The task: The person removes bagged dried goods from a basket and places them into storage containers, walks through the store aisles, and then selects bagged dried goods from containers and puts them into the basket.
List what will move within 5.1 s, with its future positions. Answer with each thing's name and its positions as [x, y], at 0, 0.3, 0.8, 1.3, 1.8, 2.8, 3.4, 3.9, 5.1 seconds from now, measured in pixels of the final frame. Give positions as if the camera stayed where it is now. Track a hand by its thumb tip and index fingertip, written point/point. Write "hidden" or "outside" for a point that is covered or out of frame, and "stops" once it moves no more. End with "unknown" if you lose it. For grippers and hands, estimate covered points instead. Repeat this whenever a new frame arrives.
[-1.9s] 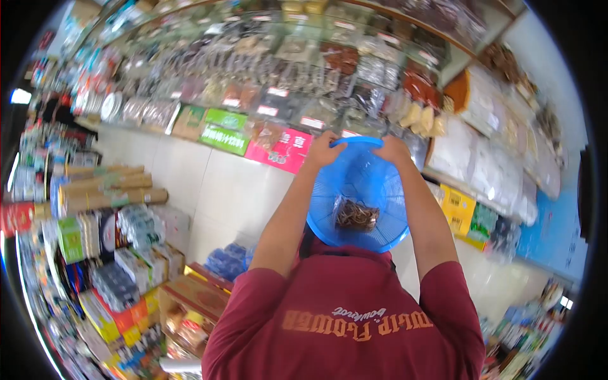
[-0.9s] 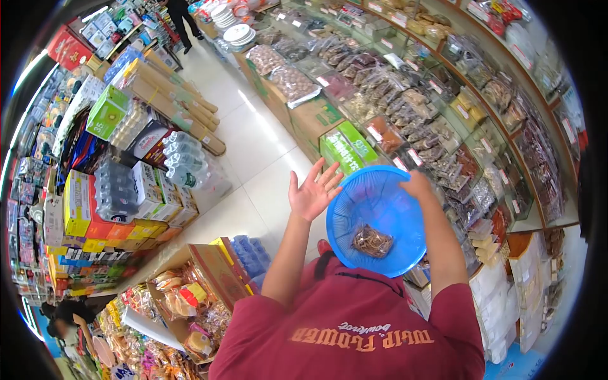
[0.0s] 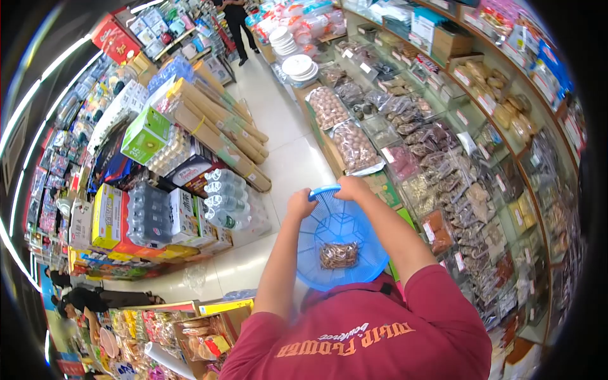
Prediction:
blue plastic basket: [340, 239] [325, 215] [309, 157] [294, 138] [266, 111] [264, 72] [267, 56] [266, 62] [269, 88]
clear bag of brown dried goods: [338, 256] [326, 232] [307, 171] [293, 151] [268, 120] [261, 78] [261, 60] [259, 67] [259, 92]
left hand: [317, 202]/[310, 197] [295, 185]/[289, 183] [289, 129]/[283, 125] [281, 114]/[277, 112] [249, 99]/[243, 98] [254, 61]/[251, 61] [269, 45]/[268, 44] [273, 49]/[272, 48] [287, 70]/[290, 67]
right hand: [339, 195]/[343, 188] [314, 177]/[319, 170] [306, 123]/[313, 118] [296, 109]/[303, 105] [261, 89]/[263, 87] [265, 57]/[269, 56] [277, 43]/[282, 43] [279, 48]/[286, 49] [289, 75]/[296, 77]

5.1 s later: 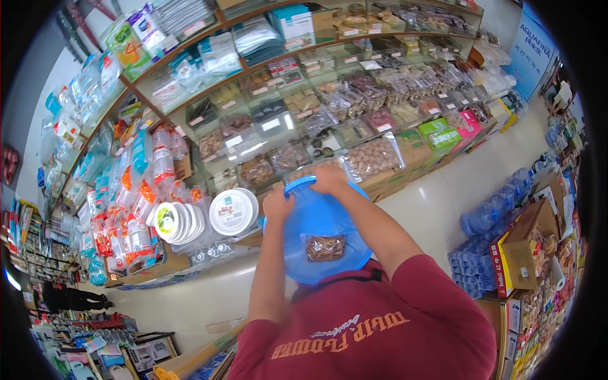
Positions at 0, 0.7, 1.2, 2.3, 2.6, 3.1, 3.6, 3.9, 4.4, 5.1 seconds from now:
blue plastic basket: [321, 230] [418, 217] [452, 187] [497, 156] [502, 153] [515, 149] [518, 136] [517, 124] [507, 114] [498, 121]
clear bag of brown dried goods: [325, 248] [408, 232] [439, 195] [491, 159] [496, 155] [507, 147] [513, 137] [515, 128] [510, 123] [502, 132]
left hand: [293, 195]/[284, 192] [424, 179]/[418, 172] [465, 161]/[463, 155] [503, 137]/[501, 133] [507, 137]/[506, 132] [523, 135]/[522, 133] [522, 123]/[521, 122] [515, 106]/[513, 104] [498, 95]/[494, 93] [485, 102]/[481, 100]
right hand: [316, 188]/[320, 179] [437, 188]/[442, 188] [475, 172]/[480, 177] [510, 148]/[513, 152] [514, 146]/[517, 151] [527, 146]/[530, 152] [527, 132]/[530, 137] [520, 113]/[522, 116] [501, 96]/[501, 95] [488, 99]/[487, 96]

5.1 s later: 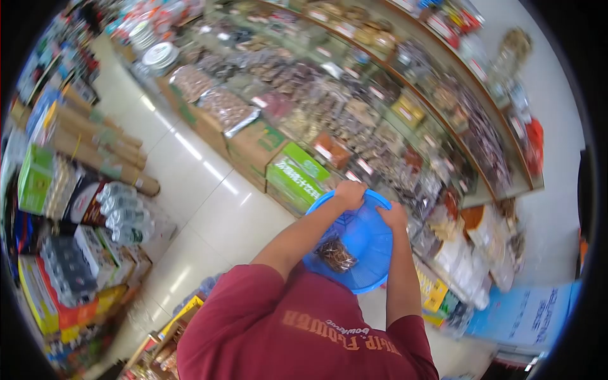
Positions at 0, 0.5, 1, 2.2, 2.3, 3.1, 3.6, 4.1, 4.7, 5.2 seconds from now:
blue plastic basket: [351, 240] [243, 212] [170, 175] [147, 111] [149, 106] [161, 67] [181, 66] [193, 75] [191, 66] [193, 76]
clear bag of brown dried goods: [336, 256] [253, 230] [185, 184] [147, 123] [147, 118] [156, 77] [169, 73] [169, 56] [179, 59] [180, 56]
left hand: [362, 198]/[360, 190] [206, 186]/[201, 185] [133, 172]/[128, 177] [137, 93]/[133, 93] [139, 90]/[136, 90] [154, 52]/[151, 51] [172, 54]/[176, 42] [175, 57]/[181, 47] [186, 56]/[190, 55] [187, 54]/[189, 55]
right hand: [378, 209]/[387, 209] [224, 172]/[230, 162] [143, 151]/[144, 143] [149, 84]/[156, 79] [150, 81]/[157, 77] [166, 46]/[171, 44] [197, 48]/[205, 48] [216, 57]/[223, 61] [207, 58]/[210, 63] [198, 75]/[202, 79]

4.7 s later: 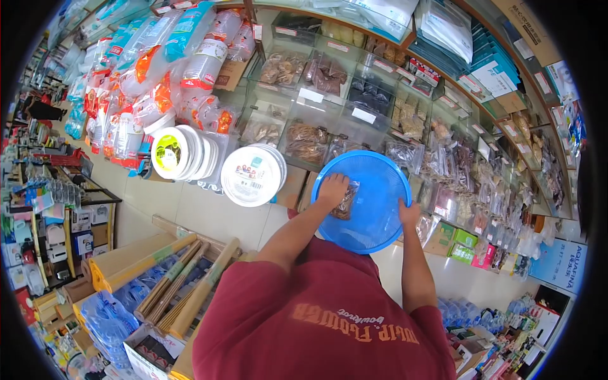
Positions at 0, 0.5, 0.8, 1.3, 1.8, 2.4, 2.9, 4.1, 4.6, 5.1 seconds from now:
blue plastic basket: [363, 201] [363, 208] [362, 208] [362, 198] [362, 197] [363, 197] [362, 197] [358, 196] [373, 235] [396, 284]
clear bag of brown dried goods: [343, 201] [347, 200] [344, 167] [309, 142] [309, 139] [311, 140] [312, 139] [311, 144] stops
left hand: [343, 186]/[345, 179] [350, 186]/[350, 185] [329, 167]/[332, 164] [295, 143]/[288, 135] [314, 161]/[318, 142] [317, 153]/[322, 137] [319, 150]/[321, 137] [322, 179]/[321, 169] [337, 218]/[340, 205] [382, 261]/[390, 250]
right hand: [400, 198]/[405, 203] [394, 224]/[397, 223] [387, 229]/[389, 231] [389, 217]/[391, 222] [390, 216]/[390, 220] [390, 215]/[390, 220] [390, 215]/[389, 218] [385, 222]/[384, 220] [388, 263]/[388, 260] [392, 310]/[392, 305]

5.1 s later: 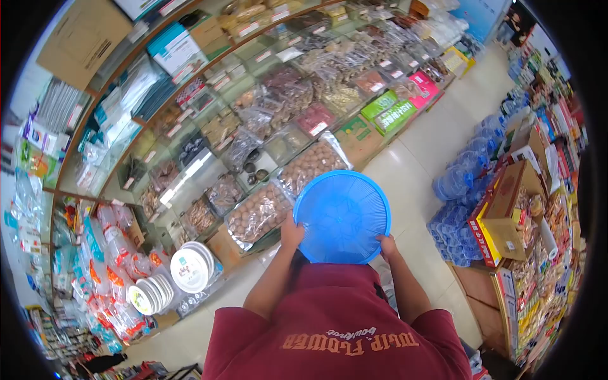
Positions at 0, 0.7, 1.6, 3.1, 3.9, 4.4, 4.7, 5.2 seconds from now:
blue plastic basket: [342, 218] [391, 195] [444, 146] [472, 85] [428, 53] [440, 64] [439, 70] [436, 78]
left hand: [298, 223]/[293, 210] [357, 180]/[357, 171] [411, 113]/[408, 117] [444, 72]/[449, 75] [426, 48]/[426, 47] [447, 81]/[442, 74] [452, 91]/[443, 88] [444, 103]/[435, 101]
right hand: [377, 236]/[374, 232] [413, 223]/[410, 222] [448, 172]/[442, 170] [476, 97]/[469, 99] [450, 60]/[441, 61] [456, 67]/[449, 68] [451, 69]/[445, 70] [448, 72]/[441, 72]

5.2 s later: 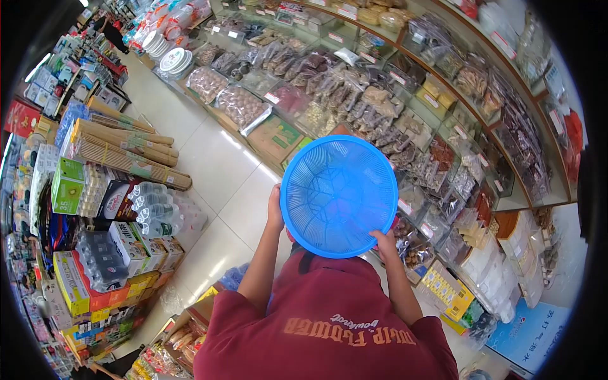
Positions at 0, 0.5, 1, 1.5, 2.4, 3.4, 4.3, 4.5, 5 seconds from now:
blue plastic basket: [339, 197] [263, 176] [215, 177] [178, 131] [155, 87] [158, 57] [154, 63] [160, 74] [172, 82]
left hand: [275, 187]/[288, 183] [195, 187]/[212, 174] [170, 203]/[182, 187] [144, 162]/[153, 152] [136, 110]/[141, 105] [137, 62]/[144, 59] [153, 54]/[159, 49] [163, 61]/[166, 58] [178, 66]/[181, 66]
right hand: [372, 232]/[372, 223] [352, 166]/[328, 164] [253, 122]/[237, 134] [209, 93]/[199, 100] [175, 64]/[173, 64] [180, 46]/[181, 48] [153, 76]/[156, 76] [157, 89]/[158, 90] [169, 97]/[170, 99]

